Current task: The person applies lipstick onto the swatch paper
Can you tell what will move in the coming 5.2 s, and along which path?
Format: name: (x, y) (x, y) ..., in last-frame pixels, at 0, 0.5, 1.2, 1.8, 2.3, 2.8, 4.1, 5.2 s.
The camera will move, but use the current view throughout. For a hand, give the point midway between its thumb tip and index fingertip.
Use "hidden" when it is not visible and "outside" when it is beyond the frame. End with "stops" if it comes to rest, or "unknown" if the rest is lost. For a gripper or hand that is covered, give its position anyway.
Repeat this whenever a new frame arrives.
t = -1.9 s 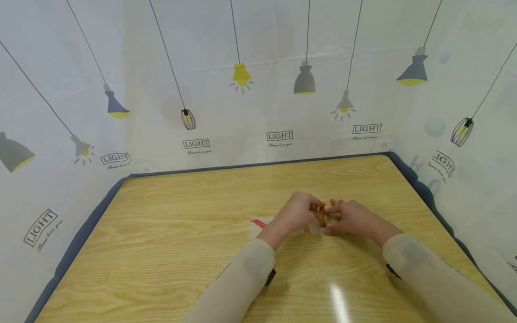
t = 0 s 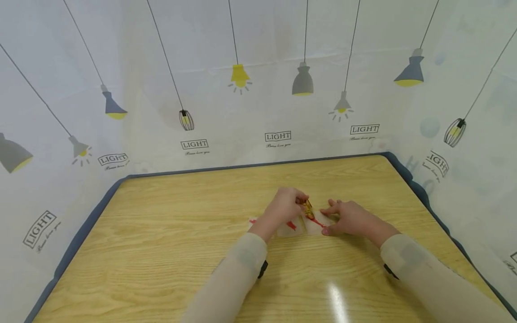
gold lipstick tube: (308, 208) (305, 207) (323, 216) (293, 194) (274, 188) (267, 183) (274, 201) (285, 207)
left hand: (305, 201) (302, 200) (318, 207) (289, 187) (269, 183) (262, 181) (275, 200) (288, 205)
right hand: (317, 218) (317, 218) (319, 218) (317, 216) (315, 203) (305, 193) (284, 196) (283, 200)

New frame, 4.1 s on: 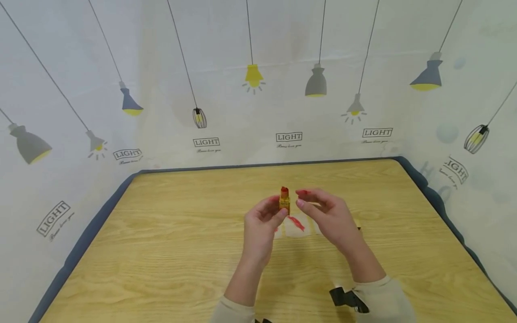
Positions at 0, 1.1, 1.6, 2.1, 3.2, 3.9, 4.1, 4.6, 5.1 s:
gold lipstick tube: (284, 201) (296, 208) (300, 209) (296, 229) (283, 215) (274, 210) stops
black and gold lipstick cap: (352, 225) (352, 225) (352, 225) (352, 225) (352, 225) (352, 225) (352, 225) (353, 227) (348, 213)
left hand: (285, 201) (299, 206) (301, 211) (298, 222) (283, 212) (273, 210) stops
right hand: (295, 197) (294, 201) (294, 206) (290, 222) (306, 208) (347, 213) (348, 219) (349, 224) (344, 210)

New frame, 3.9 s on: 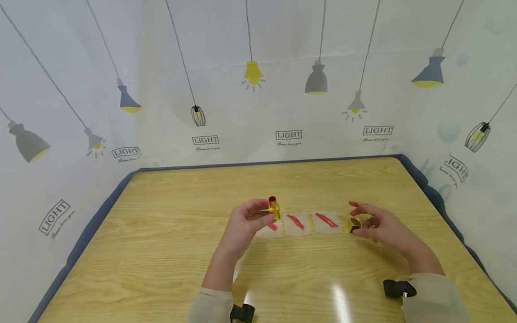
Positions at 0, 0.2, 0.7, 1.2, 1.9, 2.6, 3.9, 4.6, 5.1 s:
gold lipstick tube: (274, 209) (275, 209) (276, 210) (278, 210) (282, 206) (286, 209) (288, 211) stops
black and gold lipstick cap: (354, 225) (354, 225) (354, 226) (350, 212) (301, 182) (284, 192) (286, 196) stops
left hand: (273, 208) (274, 209) (275, 209) (276, 210) (280, 205) (283, 205) stops
right hand: (347, 212) (348, 217) (349, 223) (344, 209) (302, 184) (286, 192) (286, 196) (288, 194) (290, 190)

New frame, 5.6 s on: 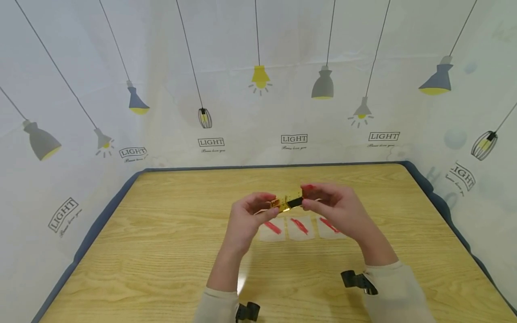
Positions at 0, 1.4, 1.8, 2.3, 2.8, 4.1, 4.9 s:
gold lipstick tube: (279, 205) (282, 220) (283, 222) (284, 224) (284, 223) (287, 216) (296, 228)
black and gold lipstick cap: (295, 200) (302, 220) (302, 222) (304, 224) (304, 224) (302, 212) (299, 211)
left hand: (278, 202) (277, 217) (278, 217) (279, 219) (279, 218) (286, 210) (296, 219)
right hand: (301, 197) (308, 218) (308, 219) (309, 221) (309, 221) (309, 209) (301, 203)

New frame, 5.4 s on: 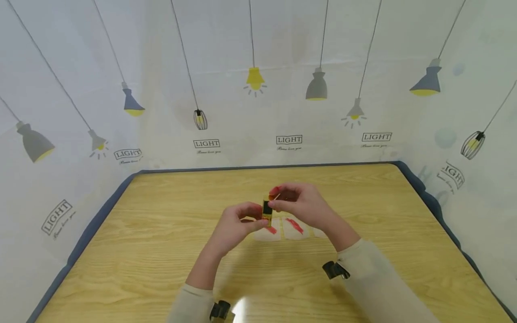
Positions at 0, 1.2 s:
gold lipstick tube: (267, 221) (231, 230)
black and gold lipstick cap: (267, 206) (230, 221)
left hand: (268, 214) (233, 224)
right hand: (270, 200) (232, 215)

